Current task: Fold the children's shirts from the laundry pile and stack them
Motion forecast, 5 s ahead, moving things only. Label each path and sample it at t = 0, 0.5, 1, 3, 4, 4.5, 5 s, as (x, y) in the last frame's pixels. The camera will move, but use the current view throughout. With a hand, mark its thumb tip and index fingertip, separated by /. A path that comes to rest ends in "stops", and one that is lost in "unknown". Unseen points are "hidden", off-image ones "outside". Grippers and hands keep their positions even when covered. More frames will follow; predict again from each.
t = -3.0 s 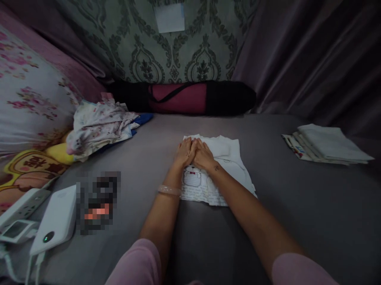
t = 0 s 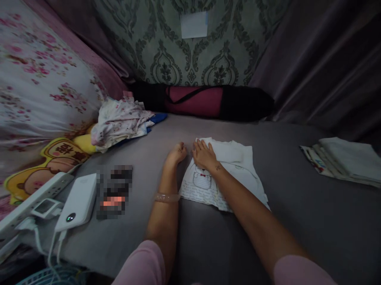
white baby shirt with bear print: (225, 173) (225, 173) (225, 173) (225, 153) stops
left hand: (185, 146)/(185, 144) (188, 149)/(186, 147) (186, 165)/(179, 171) (203, 137)/(199, 134) (220, 148)/(219, 142) (218, 149)/(213, 140) (213, 145)/(202, 138)
right hand: (193, 149)/(194, 141) (222, 153)/(231, 146) (267, 176)/(264, 175) unknown

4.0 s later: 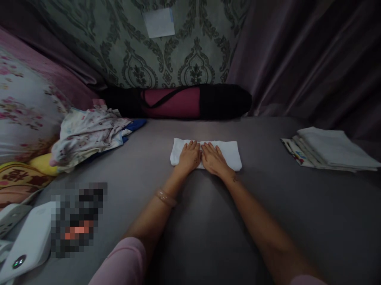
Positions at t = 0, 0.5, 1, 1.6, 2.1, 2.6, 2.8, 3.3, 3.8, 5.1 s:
left hand: (201, 151)/(201, 144) (200, 152)/(195, 143) (194, 149)/(183, 142) (183, 149)/(174, 142) (180, 147)/(175, 142) (178, 147)/(174, 140) (178, 148)/(175, 140) (175, 146)/(175, 141) (169, 145)/(171, 140) (175, 138)/(178, 135)
right hand: (202, 154)/(201, 145) (206, 153)/(207, 144) (213, 151)/(217, 143) (232, 150)/(235, 144) (222, 152)/(227, 145) (205, 151)/(208, 142) (204, 153)/(206, 144) (189, 152)/(192, 143) (183, 149)/(186, 141) (213, 142)/(215, 138)

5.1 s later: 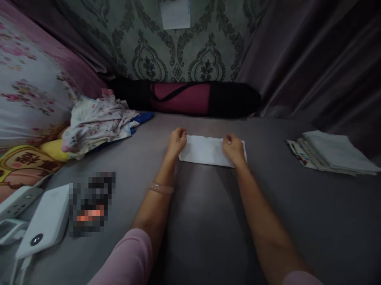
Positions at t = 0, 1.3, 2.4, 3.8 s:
white baby shirt with bear print: (210, 150) (216, 150) (199, 145) (194, 147)
left hand: (185, 133)/(187, 131) (213, 146)/(212, 141) unknown
right hand: (221, 139)/(223, 135) (236, 151)/(235, 149) (200, 140)/(197, 137) (191, 142)/(197, 136)

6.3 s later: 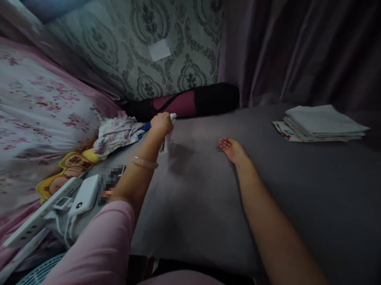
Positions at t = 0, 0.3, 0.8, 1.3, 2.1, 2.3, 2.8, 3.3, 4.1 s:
white baby shirt with bear print: (168, 135) (186, 146) (192, 149) (192, 149) (192, 149) (192, 149) (187, 149) (186, 147) (225, 152)
left hand: (170, 129)/(169, 123) (194, 142)/(191, 137) (200, 143)/(197, 135) (207, 145)/(200, 136) (190, 144)/(184, 138) (194, 147)/(185, 139) (184, 140)/(178, 141) (188, 141)/(189, 138) (202, 144)/(204, 144)
right hand: (227, 140)/(224, 139) (226, 140)/(224, 140) (226, 140)/(223, 139) (226, 140)/(224, 138) (225, 140)/(223, 139) (224, 140)/(222, 139) (195, 147)/(202, 152) (198, 149)/(202, 148) (236, 152)/(236, 149)

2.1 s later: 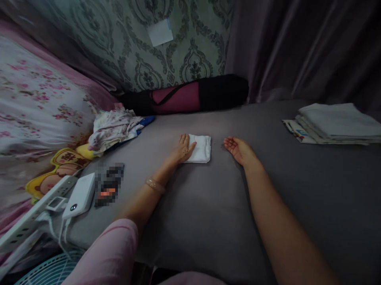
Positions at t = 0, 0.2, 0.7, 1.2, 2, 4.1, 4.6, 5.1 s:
white baby shirt with bear print: (197, 149) (197, 149) (191, 148) (190, 147) (234, 154) hidden hidden hidden
left hand: (193, 141)/(187, 135) (198, 145)/(188, 136) (186, 137)/(179, 138) (192, 139)/(192, 135) (207, 143)/(209, 143) (207, 151)/(212, 150) (131, 132)/(132, 132) unknown
right hand: (232, 139)/(230, 137) (231, 138)/(229, 138) (199, 146)/(206, 151) (203, 148)/(206, 146) (245, 153)/(245, 149) (260, 160)/(259, 153) unknown

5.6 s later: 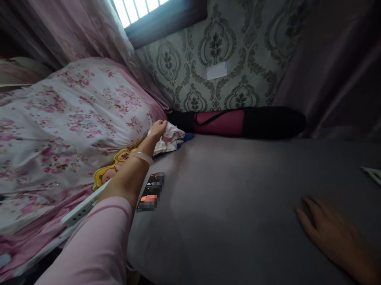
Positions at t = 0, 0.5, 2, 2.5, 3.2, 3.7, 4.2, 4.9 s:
pink patterned long-sleeve baby shirt: (168, 133) (217, 140) (271, 186) (280, 165) (276, 139) (278, 143) (286, 141) (279, 141)
left hand: (166, 122)/(167, 127) (201, 115)/(204, 108) (231, 145)/(231, 145) (237, 124)/(237, 124) (243, 92)/(238, 95) (251, 90)/(248, 94) (254, 91)/(250, 93) (243, 92)/(238, 98)
right hand: (300, 212)/(300, 201) (290, 198)/(285, 193) (327, 166)/(315, 162) (358, 135)/(336, 134) (370, 88)/(347, 97) (357, 95)/(340, 105) (374, 86)/(355, 94) (374, 83)/(351, 94)

